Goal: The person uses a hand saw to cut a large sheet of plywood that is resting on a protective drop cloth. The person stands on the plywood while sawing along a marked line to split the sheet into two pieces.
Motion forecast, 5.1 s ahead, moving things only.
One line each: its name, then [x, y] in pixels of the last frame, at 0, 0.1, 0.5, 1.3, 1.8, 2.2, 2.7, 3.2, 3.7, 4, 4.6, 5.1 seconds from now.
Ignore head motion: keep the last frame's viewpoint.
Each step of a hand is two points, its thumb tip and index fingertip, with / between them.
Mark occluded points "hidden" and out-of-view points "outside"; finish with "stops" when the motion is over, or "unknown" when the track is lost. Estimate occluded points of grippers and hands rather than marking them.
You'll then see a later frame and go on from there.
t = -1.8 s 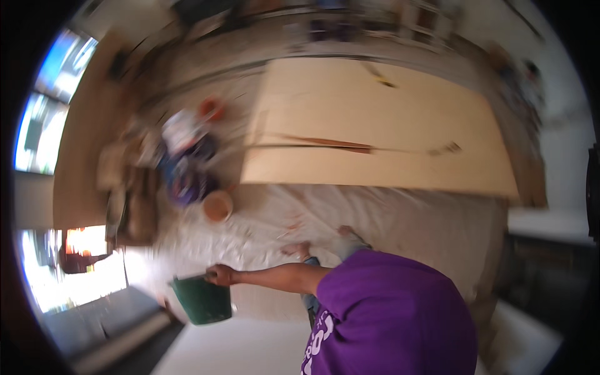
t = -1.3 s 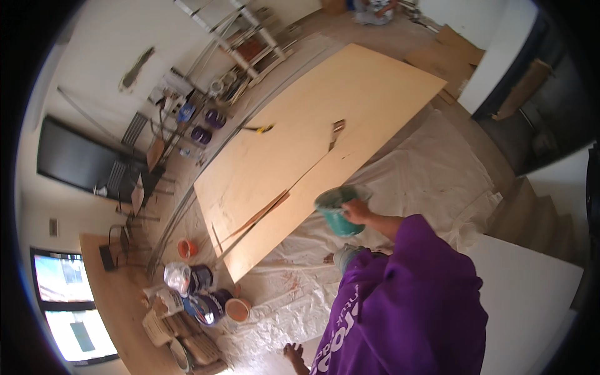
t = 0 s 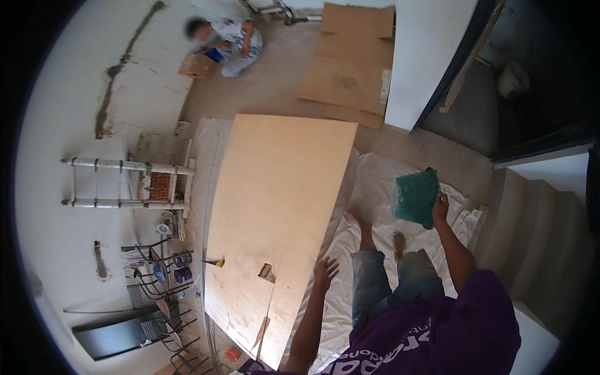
green plastic bucket: [416, 198] [411, 195] [397, 181] [333, 170] hidden hidden hidden hidden hidden hidden hidden hidden
large plywood sheet: [270, 225] [270, 225] [270, 225] [217, 190] [262, 187] [288, 221] [291, 227] [288, 235] [288, 235] [288, 235] [278, 222] [282, 224]
left hand: [324, 259]/[328, 257] [327, 241]/[330, 240] [330, 222]/[344, 227] [312, 216]/[314, 211] [316, 225]/[322, 222] [329, 221]/[336, 218] [338, 219]/[345, 217] [336, 251]/[342, 251] [322, 257]/[327, 260] [311, 258]/[320, 261] [322, 272]/[334, 277] [307, 284]/[319, 281]
right hand: [439, 193]/[438, 192] [437, 193]/[437, 192] [421, 181]/[420, 179] [351, 165]/[349, 164] [301, 170]/[301, 169] [373, 209]/[372, 208] [404, 222]/[413, 224] [404, 212]/[413, 202] [319, 172]/[324, 174] [302, 159]/[306, 160] [273, 259]/[263, 258] [278, 271]/[274, 271]

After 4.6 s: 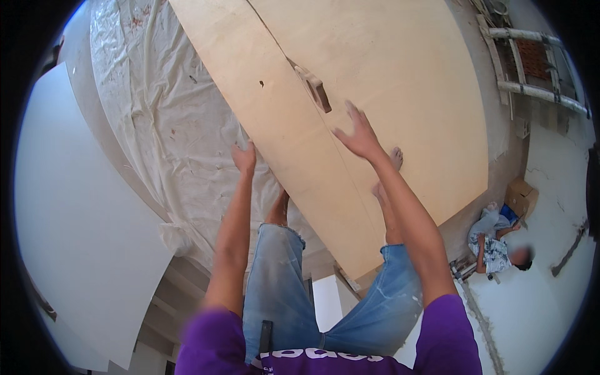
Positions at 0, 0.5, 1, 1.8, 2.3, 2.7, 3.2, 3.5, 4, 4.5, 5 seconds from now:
large plywood sheet: [361, 94] [354, 98] [347, 99] [349, 90] [343, 92] [341, 87] [338, 86] [341, 93] [345, 91] [347, 92] [342, 94]
hand saw with wooden handle: [315, 89] [301, 79] [312, 109] [299, 81] [306, 100] [298, 81] [293, 84] [298, 79] [305, 80] [308, 88] [304, 92]
left hand: [252, 139]/[235, 143] [248, 98]/[242, 106] [243, 98]/[237, 109] [249, 95]/[242, 109] [246, 97]/[239, 110] [246, 101]/[237, 110] [266, 163]/[255, 173] [252, 105]/[250, 112] [253, 104]/[247, 112] [253, 107]/[249, 116] [253, 109]/[246, 117]
right hand: [334, 129]/[350, 103] [305, 91]/[311, 76] [331, 139]/[330, 118] [315, 106]/[316, 92] [323, 124]/[322, 105] [306, 96]/[305, 82] [295, 98]/[297, 86] [305, 89]/[305, 82] [317, 98]/[316, 88] [316, 101]/[315, 93] [317, 107]/[314, 94]

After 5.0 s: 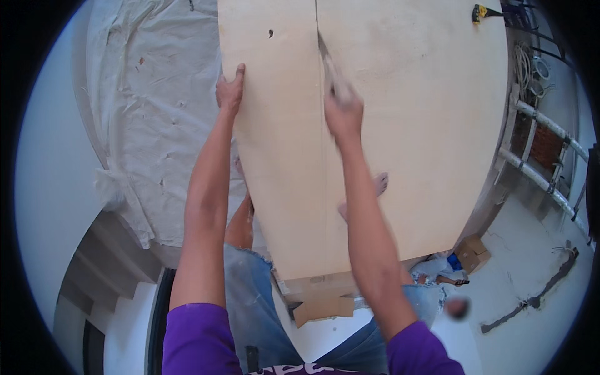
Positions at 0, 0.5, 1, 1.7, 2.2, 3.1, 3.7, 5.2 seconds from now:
large plywood sheet: [364, 94] [355, 95] [353, 97] [365, 98] [363, 100] [355, 97] [373, 103] [361, 105]
hand saw with wooden handle: [332, 70] [331, 130] [336, 152] [333, 91] [331, 127] [330, 151] [336, 96] [333, 174]
left hand: [245, 65]/[232, 73] [236, 71]/[225, 78] [234, 74]/[224, 81] [242, 70]/[232, 76] [237, 69]/[228, 74] [233, 69]/[223, 77] [248, 65]/[238, 71] [230, 66]/[220, 72]
right hand: [332, 95]/[335, 78] [332, 166]/[338, 140] [332, 178]/[340, 150] [331, 127]/[337, 104] [332, 164]/[340, 138] [330, 188]/[336, 161] [333, 124]/[338, 105] [332, 195]/[332, 170]

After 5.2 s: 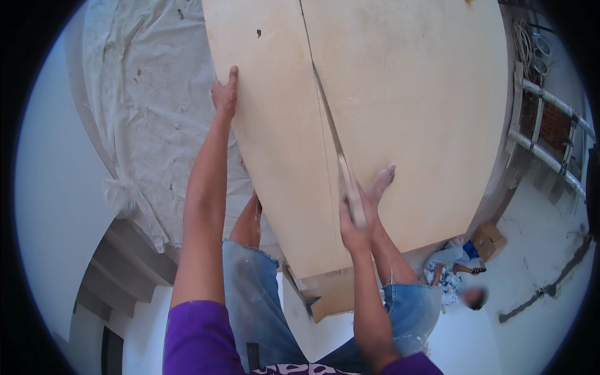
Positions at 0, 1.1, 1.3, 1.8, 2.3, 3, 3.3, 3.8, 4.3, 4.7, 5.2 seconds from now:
large plywood sheet: [359, 89] [437, 93] [437, 93] [370, 100] [364, 93] [383, 86] [368, 96] [366, 91] [371, 87] [377, 94] [380, 90]
hand saw with wooden handle: [343, 164] [314, 103] [332, 100] [335, 116] [337, 135] [349, 93] [352, 164] [346, 126] [340, 103] [346, 116] [346, 102]
left hand: [235, 63]/[227, 70] [229, 126]/[220, 130] [274, 192]/[270, 190] [257, 100]/[250, 103] [249, 102]/[245, 105] [275, 127]/[263, 125] [266, 136]/[256, 134] [266, 131]/[254, 132] [269, 133]/[258, 129] [265, 132]/[255, 128] [272, 129]/[262, 126]
right hand: [342, 186]/[342, 161] [305, 123]/[321, 100] [324, 127]/[340, 107] [335, 142]/[343, 120] [338, 170]/[343, 145] [349, 116]/[351, 103] [352, 185]/[355, 165] [347, 158]/[351, 136] [344, 141]/[348, 120] [344, 157]/[347, 134] [345, 135]/[349, 116]

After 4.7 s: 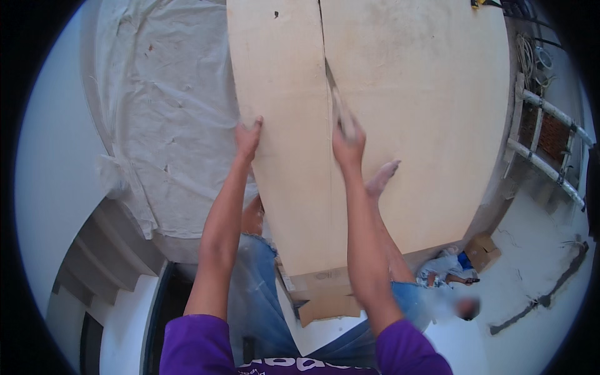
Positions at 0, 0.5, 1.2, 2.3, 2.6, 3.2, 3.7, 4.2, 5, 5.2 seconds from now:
large plywood sheet: [370, 77] [373, 74] [356, 82] [368, 90] [377, 83] [353, 85] [357, 89] [370, 90] [363, 92] [359, 88]
hand saw with wooden handle: [339, 101] [339, 89] [339, 171] [333, 134] [336, 113] [337, 181] [339, 178] [339, 149] [340, 176] [330, 134]
left hand: [258, 119]/[247, 117] [264, 117]/[254, 115] [250, 124]/[242, 122] [255, 118]/[246, 117] [258, 116]/[250, 115] [245, 122]/[238, 122] [255, 120]/[248, 118] [257, 117]/[249, 116] [259, 119]/[252, 118] [252, 117]/[243, 117]
right hand: [336, 140]/[339, 119] [337, 119]/[342, 103] [338, 191]/[342, 164] [334, 166]/[336, 142] [332, 150]/[336, 127] [336, 192]/[342, 169] [343, 198]/[349, 173] [339, 185]/[344, 163] [344, 206]/[348, 183] [334, 170]/[337, 149]

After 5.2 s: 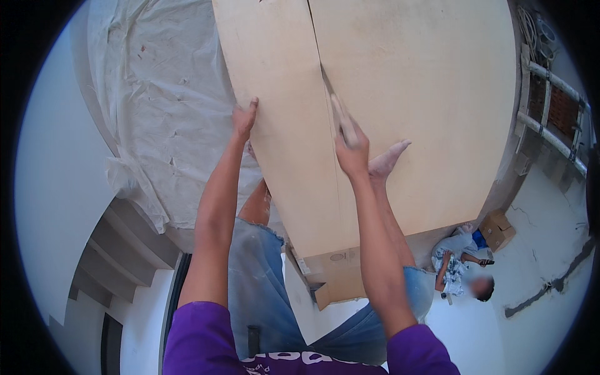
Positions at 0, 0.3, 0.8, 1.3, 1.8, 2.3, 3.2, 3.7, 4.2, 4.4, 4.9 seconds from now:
large plywood sheet: [364, 58] [384, 63] [390, 70] [382, 72] [381, 72] [382, 74] hidden hidden hidden hidden hidden
hand saw with wooden handle: [339, 109] [352, 116] [347, 102] [344, 106] [341, 133] [345, 177] [368, 166] [354, 133] [362, 125] [339, 125] [353, 131]
left hand: [260, 97]/[252, 98] [266, 96]/[258, 96] [267, 92]/[259, 92] [265, 94]/[259, 95] [264, 97]/[257, 99] [257, 99]/[249, 99] [263, 238]/[248, 216] [268, 252]/[250, 230] [258, 250]/[244, 232] [257, 258]/[250, 242] [271, 244]/[261, 230]
right hand: [345, 145]/[347, 123] [351, 157]/[355, 137] [346, 133]/[351, 112] [346, 147]/[350, 127] [347, 157]/[352, 135] [349, 203]/[355, 179] [365, 192]/[385, 161] [351, 153]/[364, 127] [356, 143]/[368, 120] [338, 146]/[353, 122] [343, 150]/[353, 120]

